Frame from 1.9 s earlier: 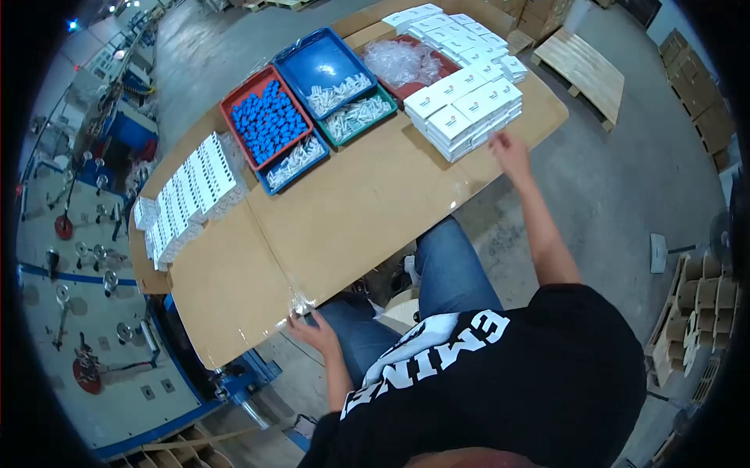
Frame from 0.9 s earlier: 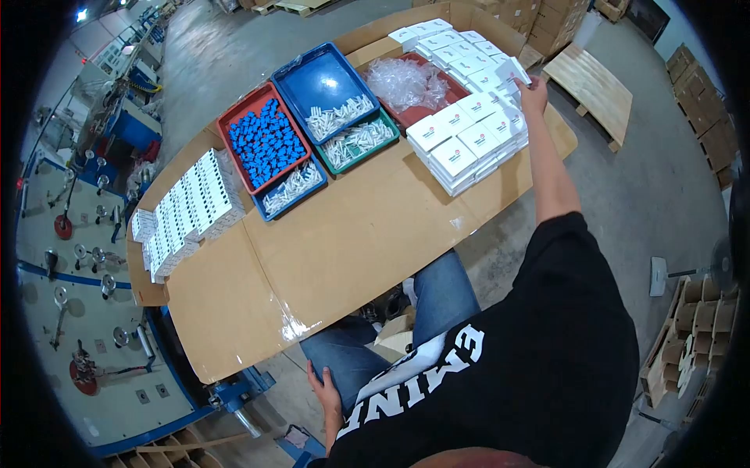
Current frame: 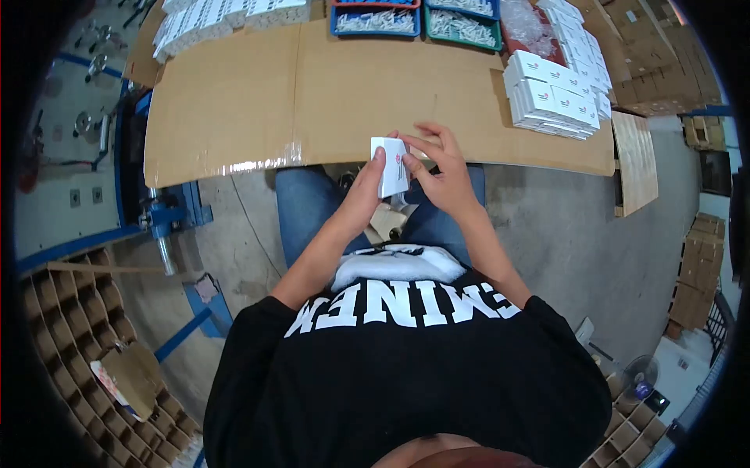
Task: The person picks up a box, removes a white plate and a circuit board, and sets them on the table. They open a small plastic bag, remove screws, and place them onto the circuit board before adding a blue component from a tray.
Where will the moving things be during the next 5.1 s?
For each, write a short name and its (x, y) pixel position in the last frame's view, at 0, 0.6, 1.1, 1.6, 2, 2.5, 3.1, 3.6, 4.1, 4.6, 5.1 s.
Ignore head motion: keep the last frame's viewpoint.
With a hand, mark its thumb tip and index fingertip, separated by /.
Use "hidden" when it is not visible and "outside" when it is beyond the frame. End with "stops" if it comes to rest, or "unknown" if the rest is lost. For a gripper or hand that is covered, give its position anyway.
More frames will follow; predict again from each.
white square cover plate: (395, 166) (354, 178) (366, 167) (372, 165) (355, 153) (350, 153) (352, 151) (349, 153) (344, 152) (342, 164) (332, 170)
white square switch base (circuit board): (386, 167) (350, 179) (362, 168) (366, 168) (350, 153) (345, 152) (348, 151) (344, 154) (338, 154) (349, 163) (339, 166)
left hand: (377, 146)/(398, 136) (347, 156)/(366, 139) (359, 148)/(371, 137) (360, 149)/(371, 136) (348, 145)/(350, 124) (351, 151)/(346, 125) (353, 148)/(352, 122) (351, 156)/(348, 126) (351, 155)/(340, 125) (380, 180)/(344, 128) (366, 180)/(340, 136)
right hand: (409, 161)/(409, 131) (359, 202)/(362, 150) (375, 188)/(373, 144) (387, 187)/(375, 144) (367, 175)/(371, 144) (367, 175)/(364, 150) (364, 172)/(366, 146) (365, 175)/(365, 150) (366, 171)/(364, 149) (360, 157)/(351, 149) (361, 162)/(346, 182)

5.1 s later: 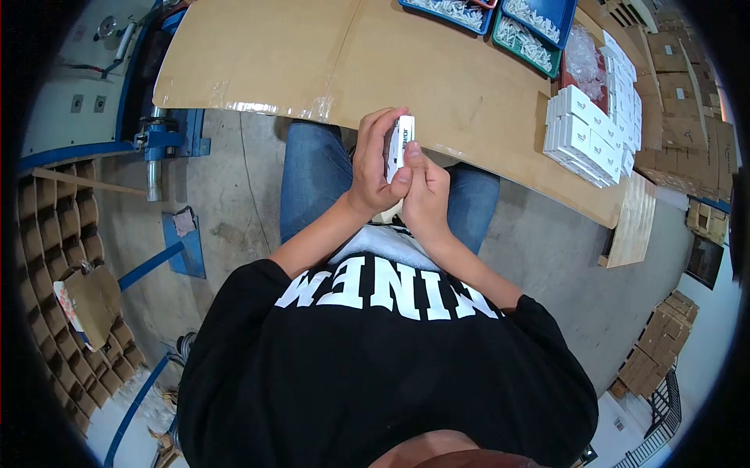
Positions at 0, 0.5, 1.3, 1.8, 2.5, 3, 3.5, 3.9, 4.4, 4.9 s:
white square cover plate: (394, 146) (389, 144) (414, 167) (417, 165) (406, 137) (402, 139) (399, 137) (391, 139) (388, 152) (403, 140)
white square switch base (circuit board): (402, 145) (397, 144) (405, 168) (408, 167) (398, 135) (391, 137) (388, 135) (381, 142) (382, 157) (399, 147)
left hand: (415, 167)/(398, 110) (407, 172)/(391, 109) (388, 134)/(430, 144) (395, 135)/(427, 149) (389, 134)/(403, 102) (376, 135)/(395, 110) (376, 133)/(388, 106) (349, 106)/(398, 105) (354, 114)/(402, 123) (370, 116)/(412, 133)
right hand: (413, 146)/(387, 160) (414, 145)/(390, 159) (395, 204)/(416, 142) (413, 199)/(421, 140) (398, 167)/(415, 130) (400, 166)/(412, 130) (403, 165)/(407, 130) (397, 174)/(400, 129) (393, 185)/(392, 144) (411, 165)/(414, 138)

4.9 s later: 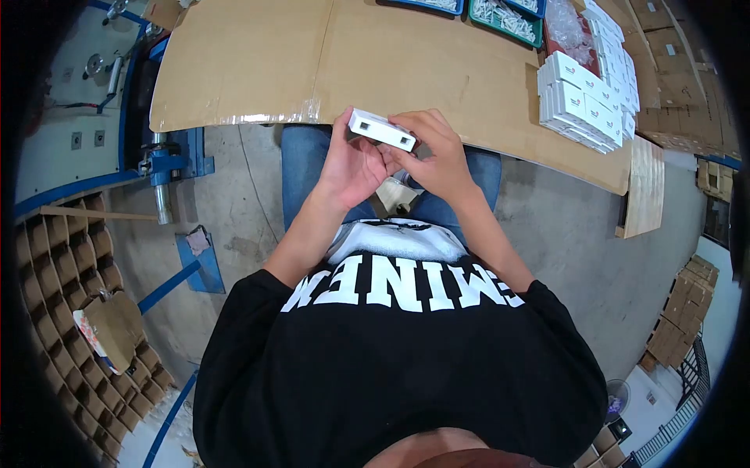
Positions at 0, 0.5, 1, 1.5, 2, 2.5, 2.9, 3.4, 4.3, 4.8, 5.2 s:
white square cover plate: (384, 125) (383, 117) (379, 129) (386, 141) (386, 134) (384, 138) (379, 136) (374, 123) (367, 135) (380, 129) (379, 133)
white square switch base (circuit board): (382, 132) (379, 122) (372, 133) (377, 143) (379, 136) (377, 138) (371, 138) (365, 123) (357, 134) (371, 127) (370, 133)
left hand: (349, 107)/(393, 117) (365, 113)/(374, 107) (339, 107)/(386, 111) (350, 107)/(395, 121) (361, 112)/(394, 117) (364, 115)/(393, 120) (357, 116)/(385, 119) (360, 119)/(365, 97) (353, 139)/(349, 106) (362, 128)/(367, 99) (368, 142)/(365, 108)
right hand: (396, 148)/(395, 121) (397, 142)/(396, 122) (379, 157)/(376, 127) (376, 160)/(382, 107) (375, 159)/(378, 109) (383, 157)/(381, 114) (387, 155)/(376, 114) (374, 150)/(380, 116) (372, 161)/(373, 127) (377, 156)/(386, 117) (381, 159)/(386, 125)

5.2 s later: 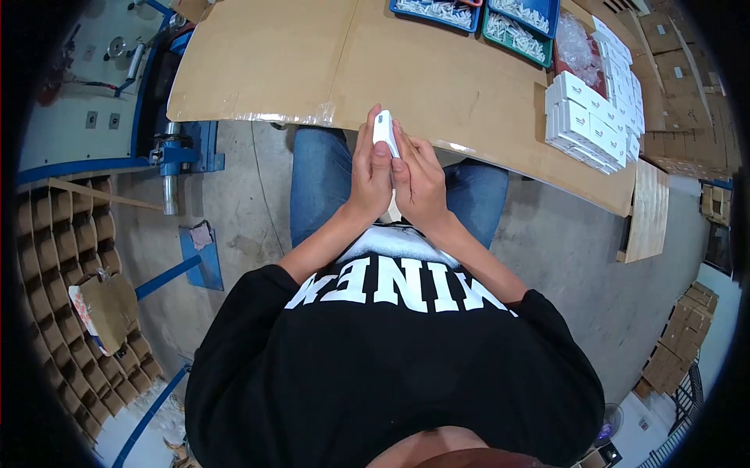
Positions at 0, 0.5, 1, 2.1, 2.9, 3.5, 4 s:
white square cover plate: (390, 136) (405, 137) (401, 138) (419, 148) (414, 148) (407, 134) (404, 131)
white square switch base (circuit board): (382, 135) (411, 137) (408, 137) (407, 150) (404, 152) (395, 132) (397, 131)
left hand: (380, 142)/(379, 112) (415, 155)/(397, 96) (419, 173)/(401, 105) (382, 118)/(427, 120) (384, 121)/(419, 127) (387, 130)/(393, 101) (409, 134)/(395, 100)
right hand: (391, 159)/(398, 128) (432, 137)/(427, 114) (405, 140)/(393, 128) (403, 183)/(413, 113) (414, 182)/(413, 119) (402, 161)/(412, 114) (434, 129)/(419, 125)

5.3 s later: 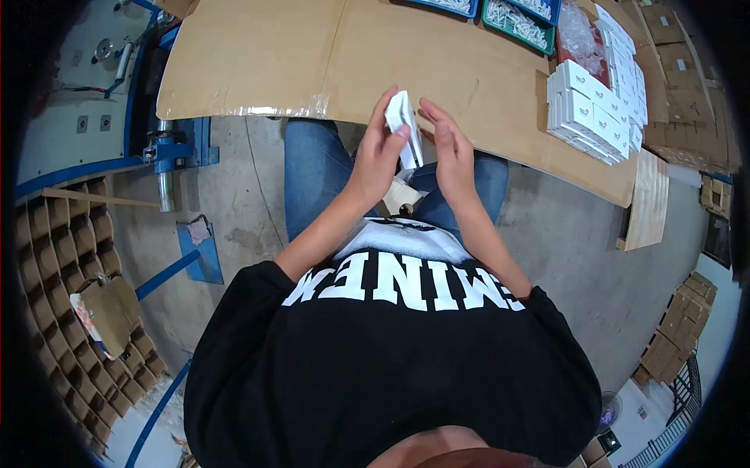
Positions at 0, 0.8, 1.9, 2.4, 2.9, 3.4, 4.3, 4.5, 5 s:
white square cover plate: (410, 130) (390, 135) (381, 120) (376, 125) (405, 109) (395, 128) (425, 139) (443, 127) (459, 104)
white square switch base (circuit board): (401, 131) (397, 133) (387, 118) (383, 124) (396, 109) (385, 130) (410, 148) (414, 146) (400, 100)
left hand: (407, 130)/(391, 91) (400, 149)/(394, 105) (377, 139)/(372, 75) (377, 149)/(374, 93) (387, 126)/(377, 79) (367, 103)/(384, 97) (385, 116)/(426, 130) (383, 116)/(423, 113) (398, 113)/(383, 81)
right hand: (435, 123)/(426, 102) (402, 128)/(380, 130) (394, 131)/(404, 99) (387, 134)/(389, 106) (397, 134)/(395, 113) (378, 164)/(399, 104) (437, 178)/(417, 109) (462, 151)/(429, 98) (448, 114)/(473, 101)

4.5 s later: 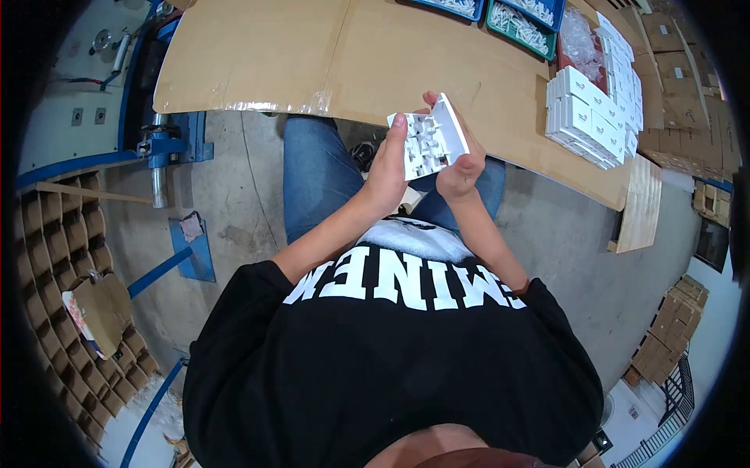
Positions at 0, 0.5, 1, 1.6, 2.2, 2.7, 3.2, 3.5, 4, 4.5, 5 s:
white square cover plate: (451, 129) (462, 106) (461, 99) (470, 91) stops
white square switch base (circuit board): (421, 146) (405, 100) (401, 83) (405, 75) stops
small clear plastic bag: hidden hidden hidden hidden hidden hidden (610, 36) (550, 58) (433, 111) (420, 113) (422, 108)
left hand: (395, 116)/(432, 114) (405, 113)/(390, 80) (394, 102)/(388, 67) (475, 117)/(474, 84) (480, 120)/(469, 77) (476, 118)/(465, 78) (477, 121)/(466, 78) (469, 109)/(464, 82) (421, 98)/(426, 105) (411, 99)/(422, 106) (403, 96)/(415, 102)
right hand: (474, 154)/(441, 100) (453, 116)/(478, 104) (452, 117)/(466, 105) (489, 105)/(496, 98) (612, 49)/(610, 49) (594, 47)/(592, 46) (617, 43)/(616, 44) (562, 69)/(569, 61) (446, 115)/(449, 101) (436, 108)/(428, 108) (445, 101)/(431, 99)

